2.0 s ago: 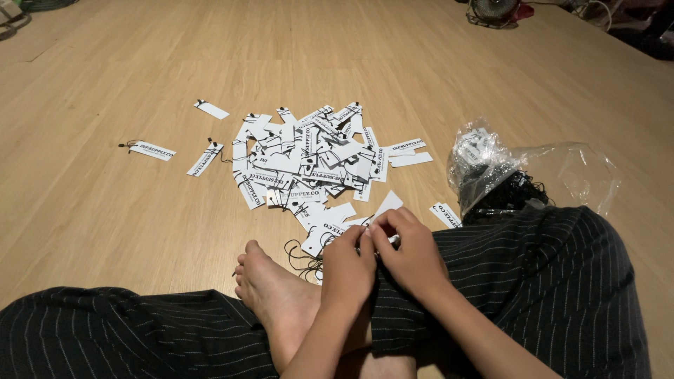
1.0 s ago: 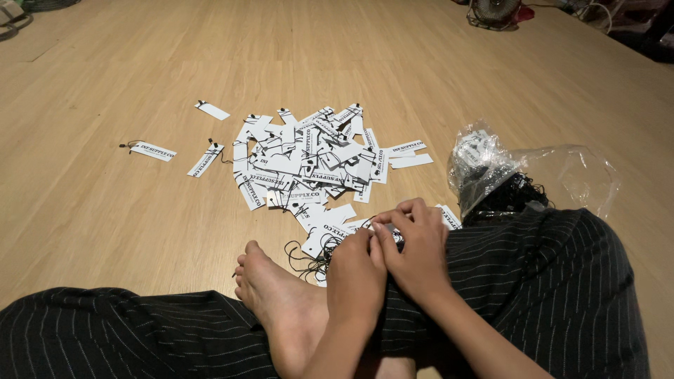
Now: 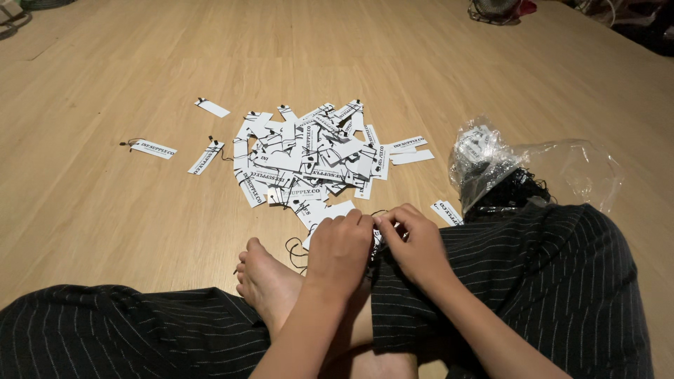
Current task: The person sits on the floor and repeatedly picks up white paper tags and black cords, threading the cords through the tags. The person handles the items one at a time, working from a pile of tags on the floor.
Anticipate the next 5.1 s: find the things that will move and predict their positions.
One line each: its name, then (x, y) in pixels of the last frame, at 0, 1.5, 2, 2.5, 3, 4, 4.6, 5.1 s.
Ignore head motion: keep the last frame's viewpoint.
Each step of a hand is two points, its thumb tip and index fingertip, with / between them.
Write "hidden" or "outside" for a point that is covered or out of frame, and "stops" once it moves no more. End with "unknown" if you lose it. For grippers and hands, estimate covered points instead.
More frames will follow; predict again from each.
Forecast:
black cord: hidden hidden hidden hidden hidden (372, 217) (373, 206) (374, 197)
left hand: (362, 226)/(363, 229) (331, 136)/(309, 148) (320, 255)/(317, 242) (347, 239)/(340, 235) (349, 216)/(345, 220) (383, 229)/(378, 240) (394, 214)/(393, 221) (334, 186)/(349, 202)
right hand: (377, 219)/(379, 228) (385, 218)/(386, 209) (381, 225)/(375, 222) (377, 227)/(372, 217) (377, 214)/(371, 218) (379, 208)/(375, 209) (400, 191)/(378, 231) (405, 197)/(395, 210)

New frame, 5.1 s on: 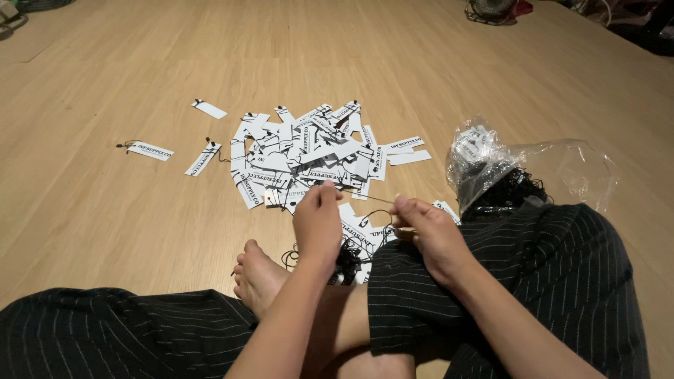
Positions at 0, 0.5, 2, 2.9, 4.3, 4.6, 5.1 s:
white paper tag: hidden hidden (314, 193) (348, 186) (359, 190) (363, 187) (366, 188)
black cord: (369, 197) hidden hidden (371, 214) (379, 218) (378, 212) (376, 203)
left hand: (328, 186)/(344, 202) (331, 256)/(321, 241) (331, 218)/(318, 212) (370, 213)/(373, 219) (370, 221)/(378, 226) (373, 220)/(379, 213) (379, 208)/(378, 219)
right hand: (400, 197)/(390, 210) (460, 181)/(441, 194) (399, 197)/(397, 192) (373, 223)/(370, 222) (379, 220)/(385, 215) (374, 219)/(377, 218) (377, 217)/(383, 228)

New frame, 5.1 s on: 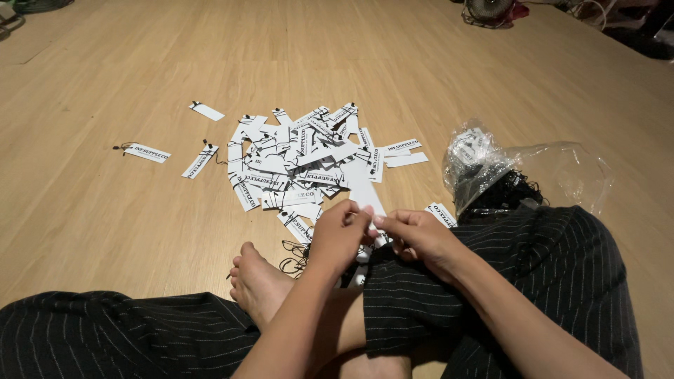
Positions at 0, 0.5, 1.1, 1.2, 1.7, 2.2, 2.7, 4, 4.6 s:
white paper tag: (363, 192) (322, 183) (337, 175) (357, 188) (372, 230) (397, 252) (364, 200) (379, 247) (374, 250)
black cord: (373, 207) (371, 196) (370, 215) (372, 222) (376, 213) (376, 218) (361, 217) (373, 209) (370, 212)
left hand: (377, 212)/(375, 222) (317, 183)/(332, 192) (345, 198)/(337, 181) (359, 203)/(348, 182) (369, 241)/(379, 218) (367, 232)/(374, 230) (351, 200)/(346, 195) (381, 219)/(373, 213) (371, 226)/(366, 220)
right hand: (375, 221)/(380, 232) (408, 203)/(401, 208) (390, 215)/(384, 216) (374, 244)/(373, 239) (379, 224)/(385, 222) (381, 214)/(389, 213) (363, 237)/(361, 240) (382, 219)/(381, 218) (380, 233)/(375, 232)

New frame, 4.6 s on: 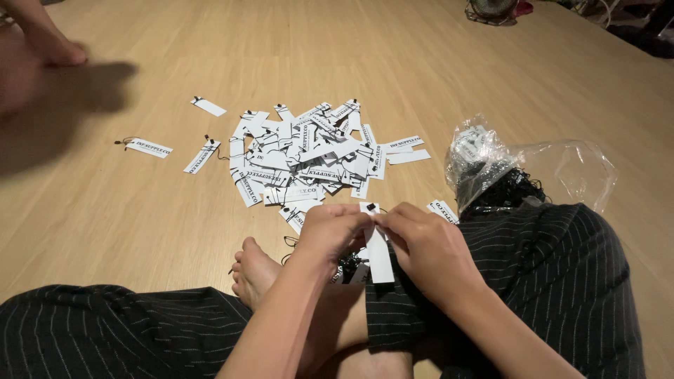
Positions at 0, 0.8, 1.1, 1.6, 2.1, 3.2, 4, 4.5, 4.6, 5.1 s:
white paper tag: (377, 246) (382, 254) (379, 258) (380, 264) (384, 262) (382, 264) (379, 255) (384, 251) (375, 245) (364, 154)
black cord: (374, 208) (379, 216) (379, 219) (376, 228) (374, 226) (377, 232) (373, 223) (373, 215) (362, 214) hidden
left hand: (375, 222)/(369, 216) (383, 226)/(372, 217) (383, 232)/(370, 219) (380, 246)/(367, 237) (377, 238)/(370, 229) (378, 242)/(376, 232) (373, 236)/(359, 225) (376, 228)/(364, 222) (365, 216)/(351, 216) (327, 264)/(325, 265)
right hand: (384, 230)/(378, 228) (389, 227)/(391, 229) (383, 241)/(387, 237) (376, 239)/(386, 248) (376, 241)/(381, 238) (382, 240)/(385, 228) (378, 243)/(382, 244) (388, 228)/(389, 235) (377, 232)/(378, 241) (383, 197)/(399, 175)

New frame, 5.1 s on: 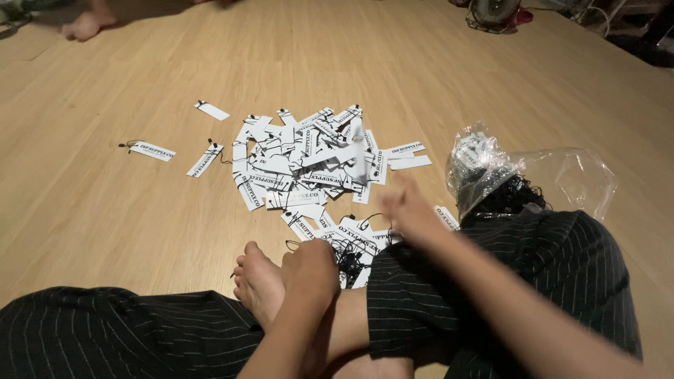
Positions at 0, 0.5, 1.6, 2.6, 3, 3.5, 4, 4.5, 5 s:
white paper tag: hidden hidden hidden hidden hidden (345, 213) (356, 233) (335, 226) (386, 241)
black cord: hidden (357, 237) (409, 217) (401, 203) (385, 209) (392, 202) (396, 204) (398, 201) (401, 197)
left hand: (327, 268)/(325, 269) (357, 236)/(355, 240) (276, 228)/(293, 235) (348, 261)/(353, 243) (344, 265)/(339, 248) (335, 224)/(336, 245) (355, 237)/(365, 233) (331, 218)/(326, 217) (381, 246)/(373, 250)
right hand: (384, 202)/(399, 180) (359, 242)/(355, 231) (419, 196)/(424, 193) (406, 201)/(395, 206) (394, 210)/(387, 215) (395, 205)/(386, 205) (399, 203)/(392, 203) (473, 190)/(467, 187) (401, 204)/(398, 199)

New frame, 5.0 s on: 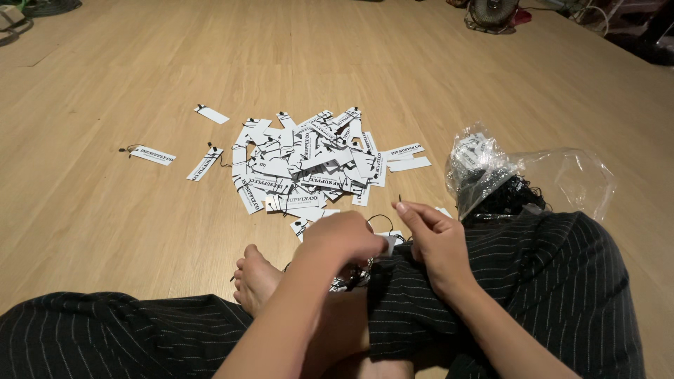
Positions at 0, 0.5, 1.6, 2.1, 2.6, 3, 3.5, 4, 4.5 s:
white paper tag: (385, 244) (370, 225) (356, 222) (340, 224) (344, 232) (386, 249) (371, 221) (377, 227) (371, 225)
black cord: (400, 200) (392, 209) (378, 218) (378, 219) (375, 225) (378, 222) (382, 218) (386, 220) (384, 211)
left hand: (380, 249)/(373, 253) (377, 227)/(378, 214) (367, 211)/(369, 214) (298, 220)/(298, 226) (300, 223)/(292, 218) (372, 246)/(376, 239) (368, 228)/(371, 219) (371, 237)/(384, 231) (363, 237)/(382, 214)
right hand: (400, 207)/(397, 202) (390, 215)/(388, 210) (381, 228)/(375, 229) (386, 217)/(380, 219) (379, 227)/(376, 228) (396, 213)/(392, 215) (379, 228)/(375, 232) (387, 227)/(385, 238) (381, 225)/(384, 232)

